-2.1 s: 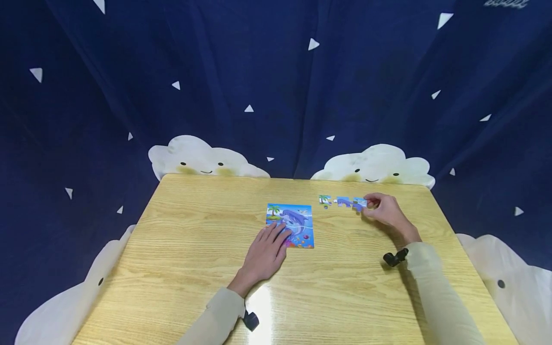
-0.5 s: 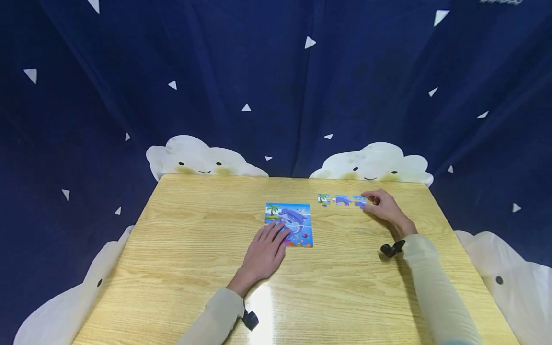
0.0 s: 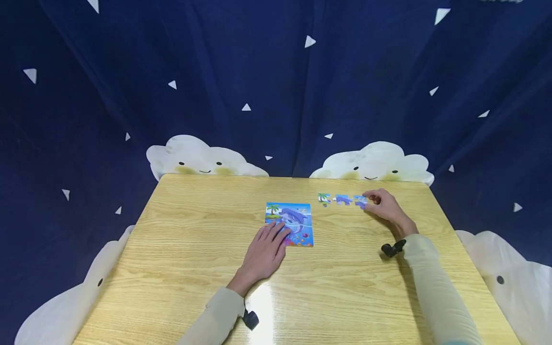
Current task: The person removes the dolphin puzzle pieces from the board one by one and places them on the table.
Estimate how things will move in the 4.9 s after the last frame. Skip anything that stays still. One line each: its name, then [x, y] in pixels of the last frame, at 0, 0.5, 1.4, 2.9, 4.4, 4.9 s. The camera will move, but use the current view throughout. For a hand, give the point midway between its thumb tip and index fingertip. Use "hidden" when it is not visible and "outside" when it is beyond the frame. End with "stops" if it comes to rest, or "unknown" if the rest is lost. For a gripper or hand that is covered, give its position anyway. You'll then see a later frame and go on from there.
right hand: [366, 202] [365, 203] [293, 220] [280, 223] stops

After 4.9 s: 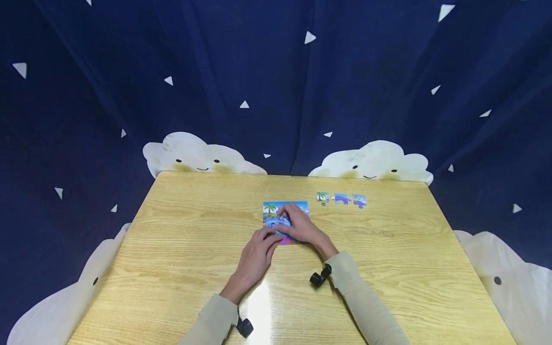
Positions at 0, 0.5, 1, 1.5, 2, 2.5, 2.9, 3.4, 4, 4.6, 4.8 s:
blue puzzle edge piece with island shore: [273, 220] [274, 220] [273, 221] [273, 220] [274, 220] [275, 220] [275, 220] [276, 219] [278, 219] [300, 211] [308, 211]
left hand: [282, 240] [282, 240] [282, 239] [282, 239] [282, 239] [288, 244] [291, 246] [301, 248] stops
right hand: [279, 222] [277, 221] [278, 222] [281, 222] [283, 222] [284, 221] [284, 221] [284, 221] [285, 220] [305, 211] [313, 212]

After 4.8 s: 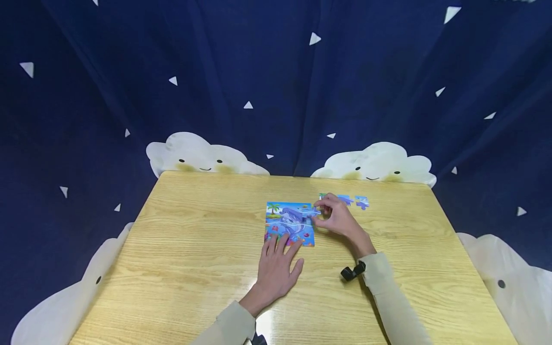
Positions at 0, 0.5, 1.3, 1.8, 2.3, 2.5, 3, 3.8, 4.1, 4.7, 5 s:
blue puzzle edge piece with island shore: [310, 212] [326, 214] stops
right hand: [315, 213] [331, 216] [333, 217] [333, 217] [333, 217] [334, 217] [333, 214] [297, 221] stops

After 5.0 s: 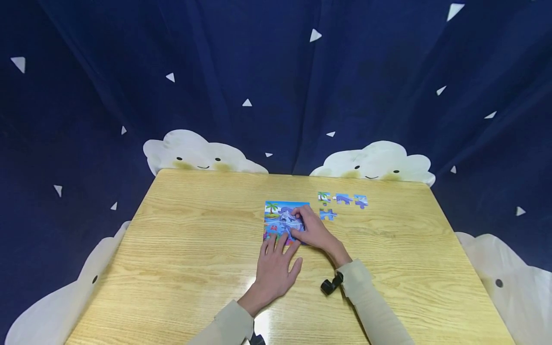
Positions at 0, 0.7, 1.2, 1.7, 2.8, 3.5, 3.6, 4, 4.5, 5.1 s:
puzzle piece with dolphin face: [291, 220] [290, 220] [289, 220] [288, 219] [315, 215] [342, 215] stops
right hand: [293, 223] [291, 218] [291, 219] [292, 218] [322, 214] [348, 213] stops

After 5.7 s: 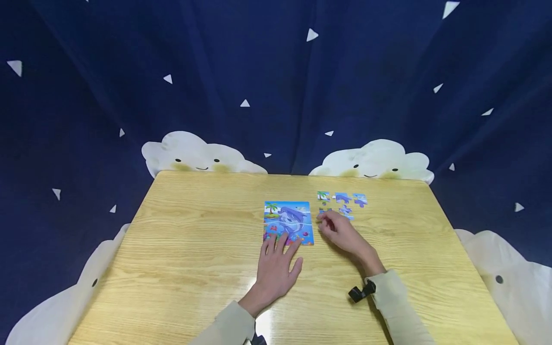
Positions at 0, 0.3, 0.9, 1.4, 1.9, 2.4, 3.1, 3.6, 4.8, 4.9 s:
right hand: [321, 222] [306, 221] [305, 222] [306, 225] [306, 225] [305, 225] [305, 226] stops

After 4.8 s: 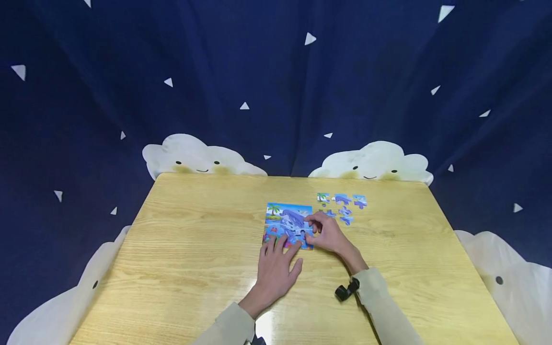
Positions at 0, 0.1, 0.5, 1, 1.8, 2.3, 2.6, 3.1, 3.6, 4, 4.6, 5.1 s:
blue puzzle edge piece with dolphin tail: [305, 228] [306, 228] [314, 225] [340, 221] [363, 217] stops
left hand: [303, 249] [303, 249] [300, 247] [300, 247] [299, 247] [300, 247] [300, 247] [299, 247] [300, 247] [299, 247] [297, 250] [281, 250]
right hand: [307, 228] [309, 228] [320, 226] [346, 221] [371, 218] [371, 218] [371, 218] [371, 217] [372, 214] [335, 223] [298, 232] [289, 233]

